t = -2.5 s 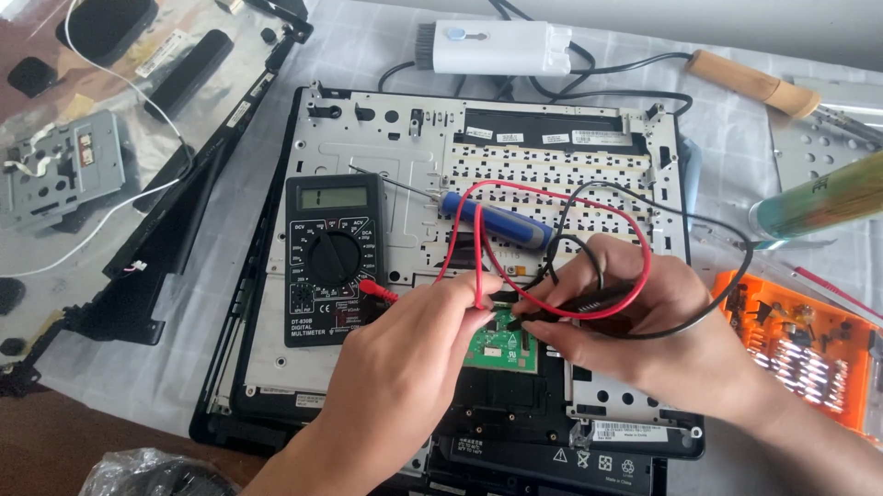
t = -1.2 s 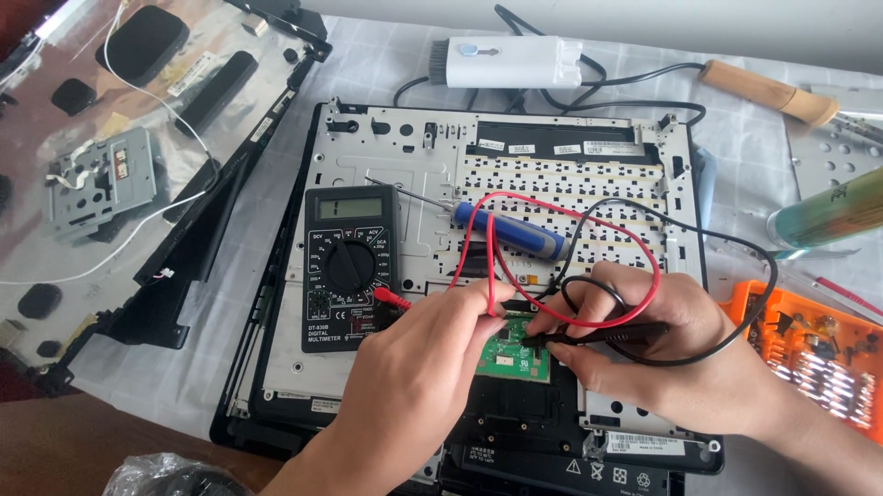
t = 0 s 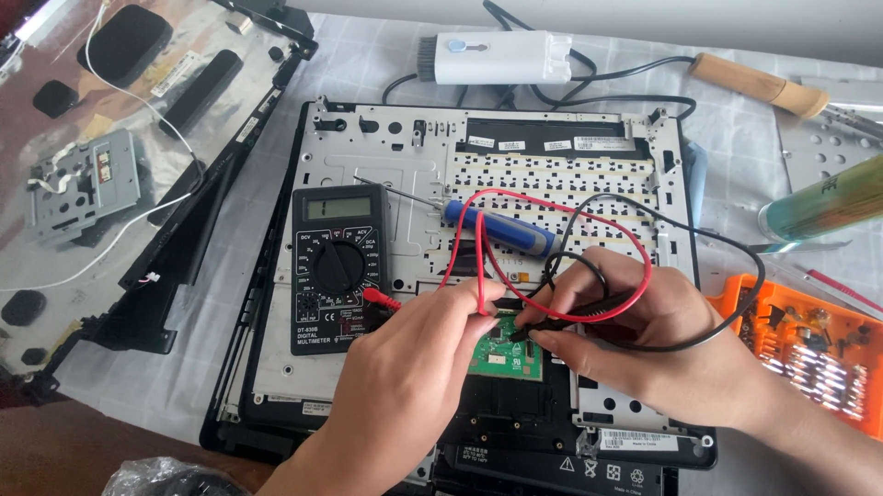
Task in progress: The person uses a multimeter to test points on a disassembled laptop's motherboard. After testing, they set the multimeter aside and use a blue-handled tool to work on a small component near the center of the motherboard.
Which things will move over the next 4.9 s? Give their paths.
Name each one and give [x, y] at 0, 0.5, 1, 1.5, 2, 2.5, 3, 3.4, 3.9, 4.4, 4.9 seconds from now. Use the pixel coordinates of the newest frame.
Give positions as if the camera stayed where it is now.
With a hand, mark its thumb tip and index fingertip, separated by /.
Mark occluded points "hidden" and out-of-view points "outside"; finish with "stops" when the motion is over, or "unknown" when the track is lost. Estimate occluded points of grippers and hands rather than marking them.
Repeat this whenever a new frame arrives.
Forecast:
red test probe with lead: [481, 304] [482, 304] [480, 305] [476, 307] [463, 319] [469, 317] stops
black test probe with lead: [579, 314] [574, 293] [552, 278] [555, 275] [557, 278] stops
left hand: [489, 324]/[491, 294] [491, 325]/[492, 295] [486, 328]/[490, 295] [480, 328]/[489, 301] [477, 336]/[469, 341] [477, 332]/[473, 328] [478, 334]/[477, 321] [474, 331]/[478, 317] [475, 332]/[479, 318] stops
right hand: [541, 345]/[556, 326] [541, 333]/[549, 300] [535, 325]/[535, 287] [537, 327]/[534, 279] [535, 331]/[532, 287] [534, 329]/[529, 286] [534, 333]/[528, 290] [533, 329]/[532, 287] [544, 330]/[545, 298] [544, 336]/[545, 307] [540, 336]/[541, 299]

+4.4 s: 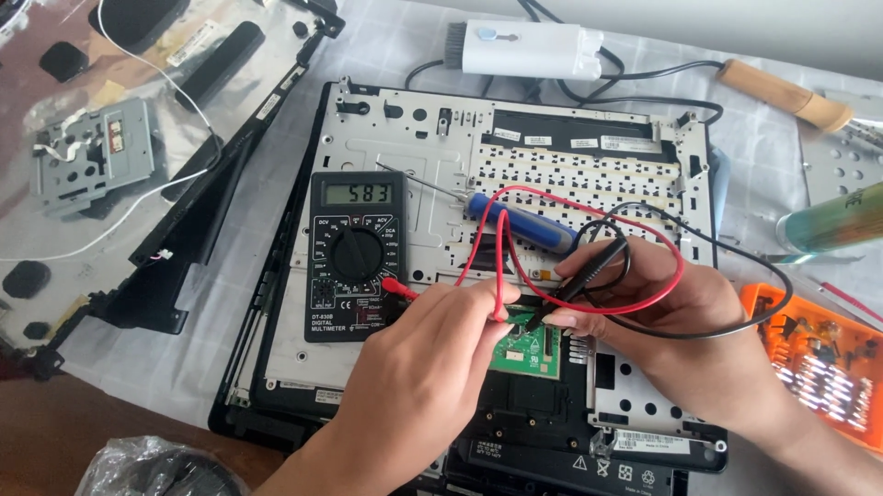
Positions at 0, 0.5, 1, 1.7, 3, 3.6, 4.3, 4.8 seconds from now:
red test probe with lead: [499, 309] [501, 307] [500, 306] [502, 306] [528, 294] [527, 296] [485, 327] [483, 328]
left hand: [499, 325]/[505, 302] [503, 322]/[509, 299] [503, 324]/[509, 301] [504, 327]/[510, 299] [470, 318]/[524, 296] [469, 320]/[526, 300] [489, 337]/[484, 351] [488, 335]/[482, 351]

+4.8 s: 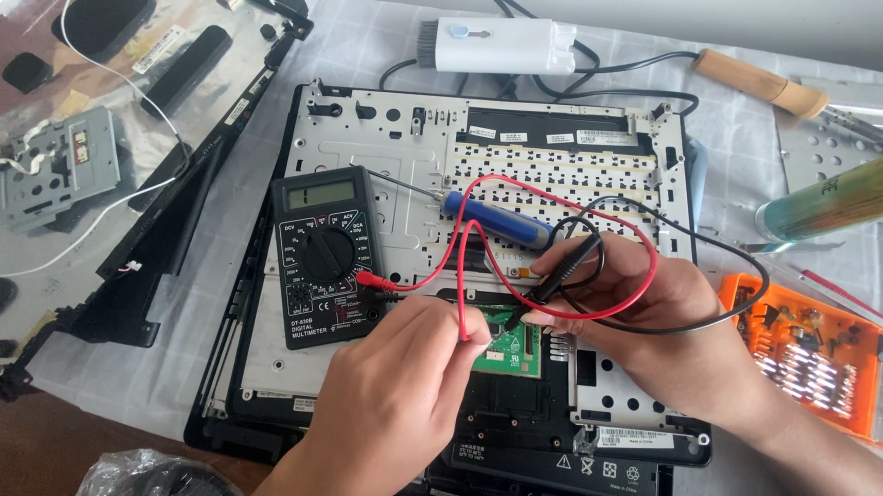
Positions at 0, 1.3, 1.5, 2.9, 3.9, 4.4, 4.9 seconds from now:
red test probe with lead: [464, 328] [459, 323] [462, 322] [464, 325] [482, 328] [468, 325] [463, 331]
left hand: [468, 335]/[463, 352] [466, 327]/[470, 338] [470, 326]/[471, 335] [473, 329]/[457, 348] [489, 337]/[478, 338] [463, 338]/[476, 337] [472, 340]/[468, 355]

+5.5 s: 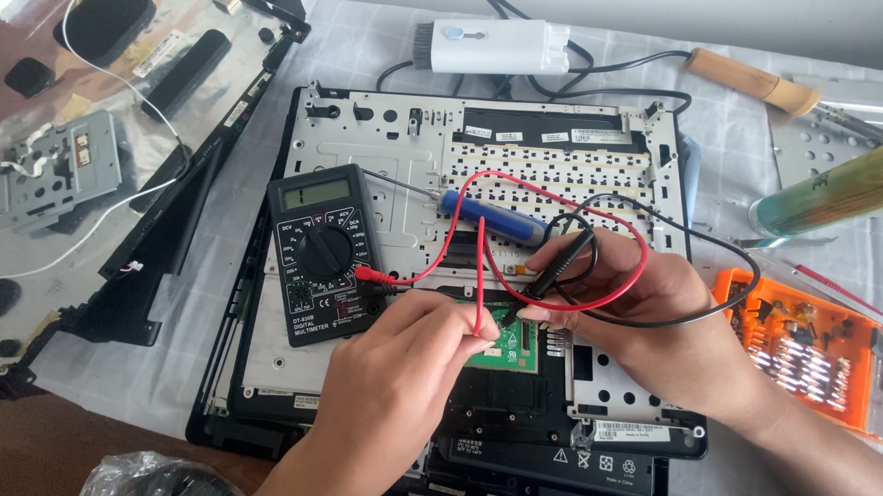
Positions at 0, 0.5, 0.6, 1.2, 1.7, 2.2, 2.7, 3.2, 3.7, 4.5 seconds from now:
red test probe with lead: [479, 324] [477, 322] [477, 322] [500, 334] [480, 329] [492, 326] [501, 323] [503, 323] [504, 323] [474, 313]
left hand: [480, 332]/[473, 336] [478, 330]/[473, 336] [477, 331]/[474, 335] [507, 341]/[503, 351] [487, 341]/[492, 338] [486, 336]/[486, 340] [479, 334]/[495, 328] [478, 334]/[498, 330] [479, 335]/[497, 334] [462, 313]/[470, 325]

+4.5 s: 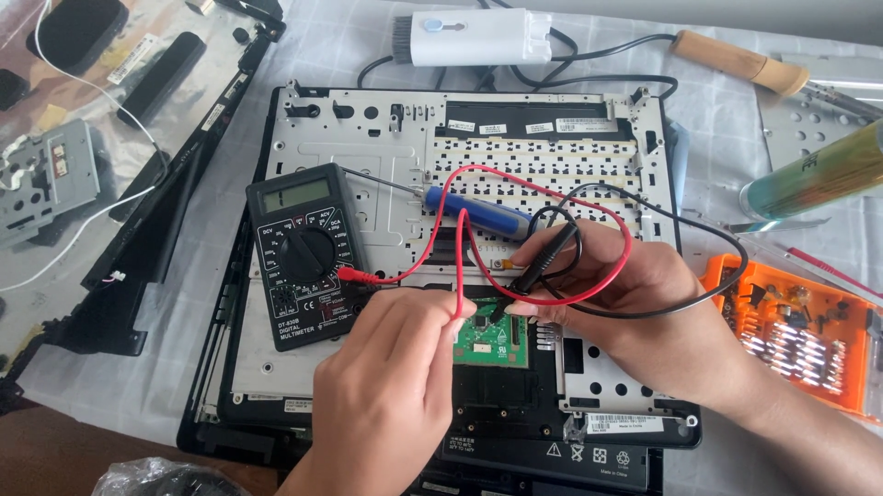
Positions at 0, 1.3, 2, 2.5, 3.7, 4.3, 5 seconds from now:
red test probe with lead: [459, 310] [459, 315] [456, 327] [449, 332] [490, 242] [365, 228] [510, 481]
black test probe with lead: [544, 258] [544, 258] [546, 261] [544, 259] [568, 194] [640, 248] [573, 176]
left hand: [448, 311]/[456, 322] [444, 314]/[457, 329] [453, 318]/[458, 344] [455, 318]/[458, 341] [494, 267]/[495, 266] [397, 230]/[399, 148] [295, 214]/[308, 177]
right hand: [522, 313]/[518, 274] [524, 313]/[517, 272] [524, 313]/[520, 278] [523, 313]/[521, 276] [561, 237]/[549, 196] [648, 283]/[598, 265] [609, 174]/[621, 142]

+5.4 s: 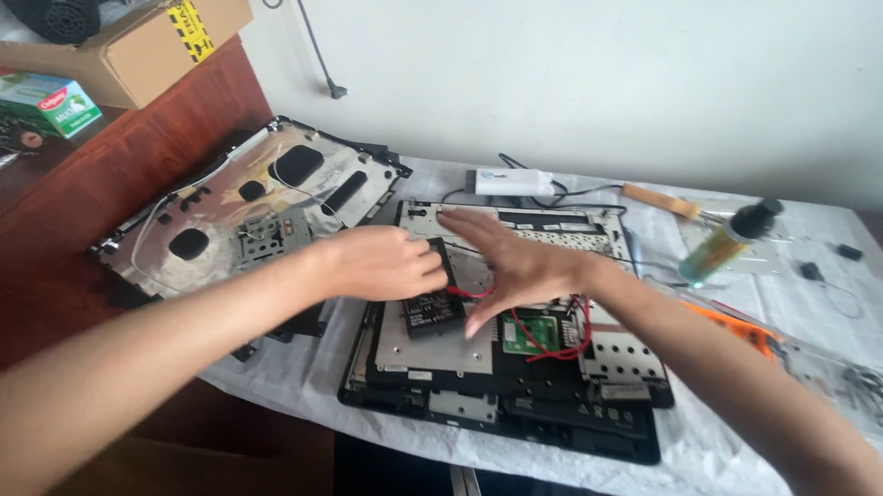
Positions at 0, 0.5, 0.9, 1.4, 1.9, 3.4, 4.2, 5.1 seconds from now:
black digital multimeter: [429, 289] [432, 282] [435, 271] [428, 272] [463, 203] [517, 234] [681, 242] [580, 158]
red test probe with lead: [549, 353] [549, 353] [549, 353] [549, 353] [549, 353] [659, 177] [749, 93] [624, 229]
black test probe with lead: hidden hidden hidden hidden hidden [593, 316] [726, 237] [553, 293]
left hand: [427, 285]/[425, 270] [426, 287]/[430, 284] [437, 276]/[419, 305] [430, 280]/[419, 288] [458, 232]/[454, 218] [493, 265]/[512, 259] [629, 260]/[647, 227] [544, 191]/[544, 175]
right hand: [456, 346]/[437, 220] [449, 355]/[440, 227] [444, 349]/[437, 229] [439, 349]/[436, 227] [473, 290]/[482, 149] [764, 38]/[707, 44] [712, 84]/[687, 71] [715, 253]/[642, 236]

